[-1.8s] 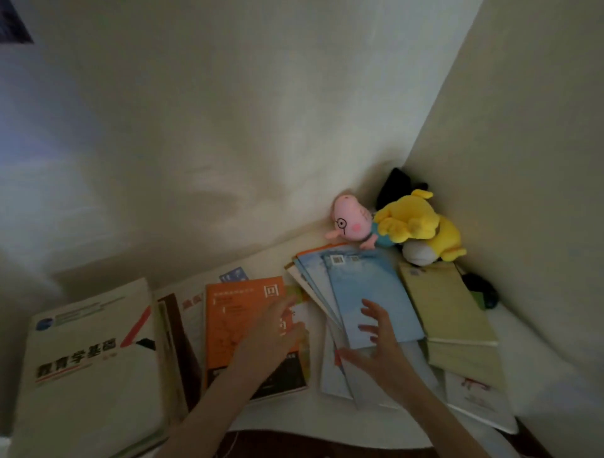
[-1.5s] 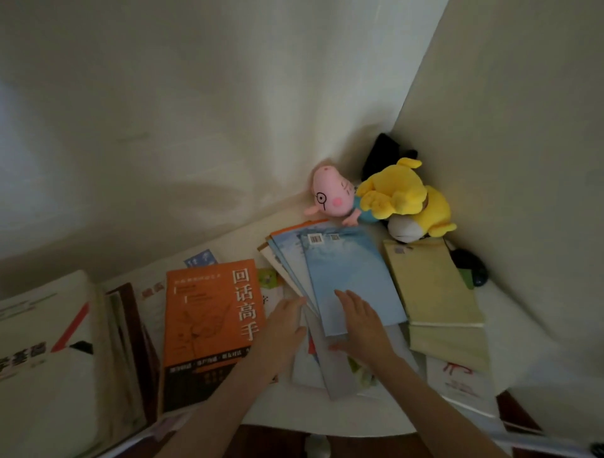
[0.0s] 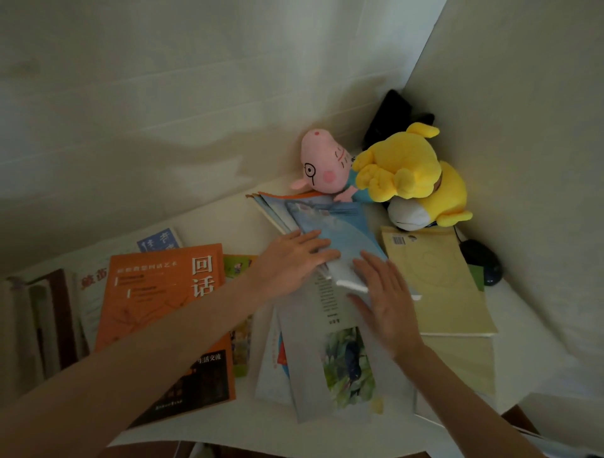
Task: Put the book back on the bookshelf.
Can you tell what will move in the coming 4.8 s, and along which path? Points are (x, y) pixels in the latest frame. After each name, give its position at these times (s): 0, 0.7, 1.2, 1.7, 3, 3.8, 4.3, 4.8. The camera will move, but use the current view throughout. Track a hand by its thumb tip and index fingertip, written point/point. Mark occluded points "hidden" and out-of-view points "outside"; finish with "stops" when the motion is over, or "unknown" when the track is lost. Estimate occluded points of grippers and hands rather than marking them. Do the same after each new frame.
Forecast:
magazine bunch with white horse cover: (278, 215) (305, 300) (309, 356) (288, 333) (335, 284) (342, 284) (245, 299) (233, 315)
blue textbook: (347, 241) (315, 176) (347, 255) (366, 311) hidden hidden hidden hidden
magazine with bird cover: (332, 349) (332, 349) (332, 349) (332, 349) (332, 349) (332, 349) (332, 349) (350, 322)
left hand: (314, 261)/(334, 249) (262, 211)/(255, 212) (270, 287)/(269, 284) (243, 276)/(230, 260) (303, 267)/(281, 240) (292, 288)/(277, 261) (215, 272)/(208, 272) (198, 289)/(190, 293)
right hand: (350, 282)/(360, 255) (361, 270)/(352, 258) (369, 314)/(363, 323) (392, 310)/(385, 313) (364, 315)/(377, 280) (354, 308)/(376, 278) (346, 320)/(362, 295) (370, 295)/(375, 289)

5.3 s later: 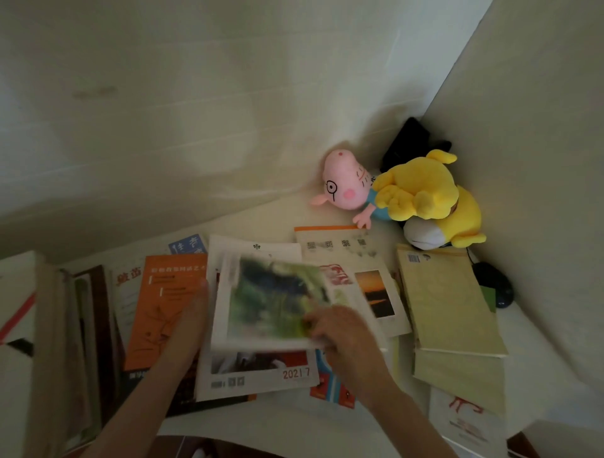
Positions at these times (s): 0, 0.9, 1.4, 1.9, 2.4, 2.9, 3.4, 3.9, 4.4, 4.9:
magazine bunch with white horse cover: (260, 368) (240, 314) (216, 271) hidden hidden hidden hidden hidden hidden hidden
magazine with bird cover: (288, 302) (319, 317) (274, 314) (269, 312) (260, 356) (244, 256) (231, 300) (255, 230) (248, 225) (243, 224)
magazine with monkey cover: (354, 274) (354, 274) (354, 274) (356, 273) (307, 287) (294, 311) (298, 298) (259, 316) (258, 314) (245, 316)
red magazine with microphone cover: (330, 392) (330, 392) (330, 392) (330, 392) (330, 392) (330, 392) (330, 392) (330, 392) (330, 392) (359, 315)
left hand: (205, 285)/(210, 301) (217, 291)/(224, 292) (241, 302)/(227, 298) (228, 305)/(223, 294) (225, 306)/(224, 295) (221, 298)/(221, 288) (218, 296)/(221, 287) (236, 304)/(229, 293) (233, 299)/(219, 286) (226, 295)/(212, 280)
right hand: (313, 344)/(309, 337) (366, 319)/(365, 311) (347, 304)/(351, 284) (376, 285)/(400, 278) (334, 359)/(328, 336) (335, 330)/(370, 324) (344, 283)/(356, 262) (326, 287)/(333, 267) (363, 339)/(390, 339) (358, 337)/(390, 328)

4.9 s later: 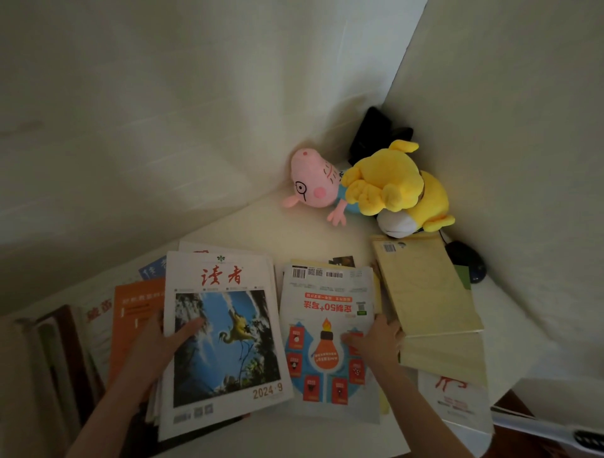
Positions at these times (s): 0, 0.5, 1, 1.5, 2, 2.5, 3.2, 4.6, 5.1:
magazine with monkey cover: (225, 340) (223, 340) (217, 284) (189, 293) (175, 287) hidden hidden hidden hidden
red magazine with microphone cover: (328, 342) (333, 273) (239, 366) (237, 344) (222, 338) (281, 288) (325, 293) (225, 335) (222, 334)
red magazine with black triangle cover: (383, 397) (383, 397) (383, 397) (383, 397) (383, 397) (383, 397) (383, 397) (338, 334) (312, 254)
left hand: (204, 318)/(189, 303) (204, 319)/(190, 306) (179, 328)/(172, 316) (183, 309)/(190, 306) (212, 329)/(186, 304) (265, 319)/(248, 293) (297, 307)/(278, 270) (219, 317)/(188, 295) (220, 317)/(190, 298)
right hand: (345, 334)/(374, 320) (367, 265)/(375, 255) (306, 371)/(304, 340) (290, 307)/(308, 288) (256, 306)/(285, 272) (345, 297)/(339, 264) (343, 304)/(348, 276) (356, 322)/(372, 313) (345, 278)/(349, 265)

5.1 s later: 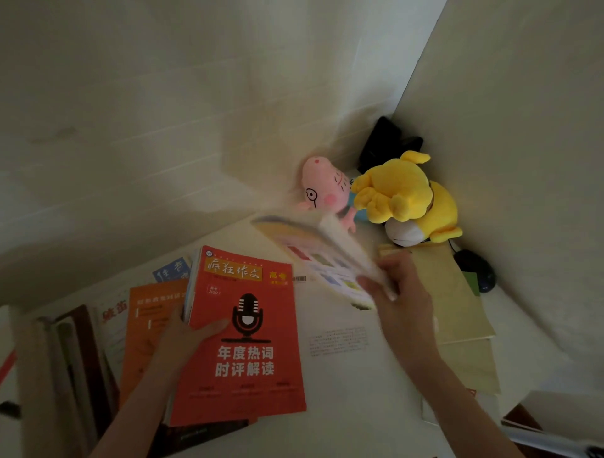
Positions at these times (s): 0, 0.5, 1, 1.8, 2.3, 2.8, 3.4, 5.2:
red magazine with microphone cover: (241, 335) (218, 300) (198, 279) stops
red magazine with black triangle cover: (326, 260) (275, 353) (280, 347) (283, 355) (267, 343) (263, 345) (263, 345) hidden
white magazine with reading girl cover: (340, 340) (340, 340) (340, 340) (340, 340) (340, 340) (340, 340) (343, 327) hidden
left hand: (231, 320)/(201, 302) (215, 315)/(209, 299) (190, 311)/(180, 279) (267, 315)/(245, 303) (233, 343)/(206, 327) (245, 352)/(216, 307) (242, 351)/(221, 305) unknown
right hand: (355, 284)/(361, 272) (296, 435)/(321, 411) (319, 385)/(315, 370) (331, 373)/(325, 374) (292, 335)/(309, 306) (349, 321)/(374, 305) (359, 322)/(370, 321) unknown

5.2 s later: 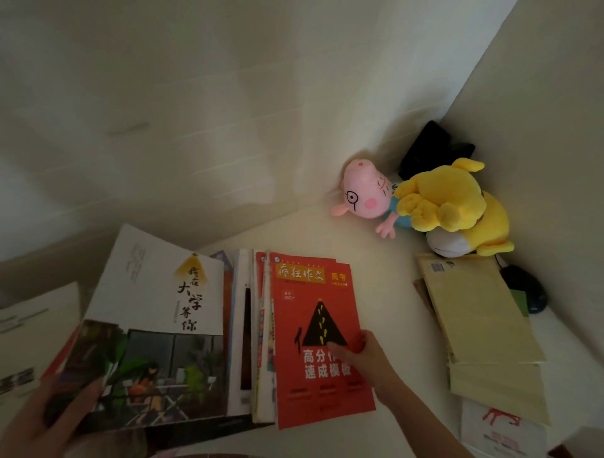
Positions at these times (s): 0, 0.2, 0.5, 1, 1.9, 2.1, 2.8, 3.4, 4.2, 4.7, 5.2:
red magazine with microphone cover: (261, 274) (261, 274) (261, 274) (256, 261) (325, 280) (326, 279) hidden hidden (324, 283) hidden hidden
red magazine with black triangle cover: hidden hidden hidden (321, 336) (392, 333) (384, 335) (379, 336) stops
white magazine with reading girl cover: hidden hidden hidden (178, 345) (195, 332) (204, 330) (271, 309) (269, 320) (221, 342) (233, 302) (430, 313)

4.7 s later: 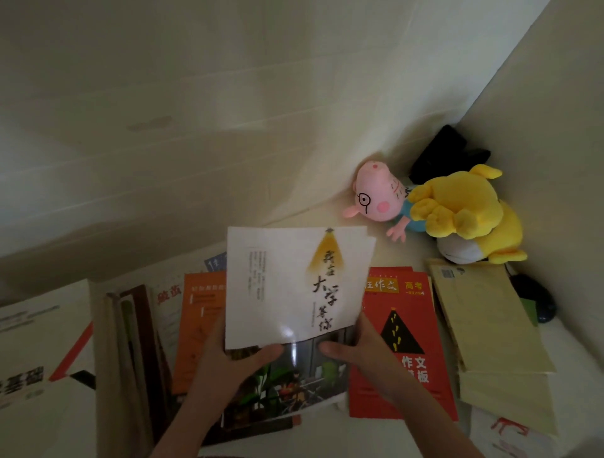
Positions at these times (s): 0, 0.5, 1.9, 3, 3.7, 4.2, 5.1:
white magazine with reading girl cover: (293, 321) (401, 341) (401, 357) (420, 359) (413, 342) (384, 356) (376, 353)
left hand: (281, 347)/(251, 304) (355, 340)/(340, 281) (379, 316)/(345, 302) (417, 367)/(374, 301) (392, 333)/(364, 288) (368, 304)/(350, 293) (347, 321)/(323, 294)
right hand: (313, 356)/(327, 304) (395, 345)/(404, 322) (407, 345)/(423, 328) (422, 365)/(434, 386) (430, 361)/(437, 333) (399, 328)/(402, 318) (408, 327)/(433, 319)

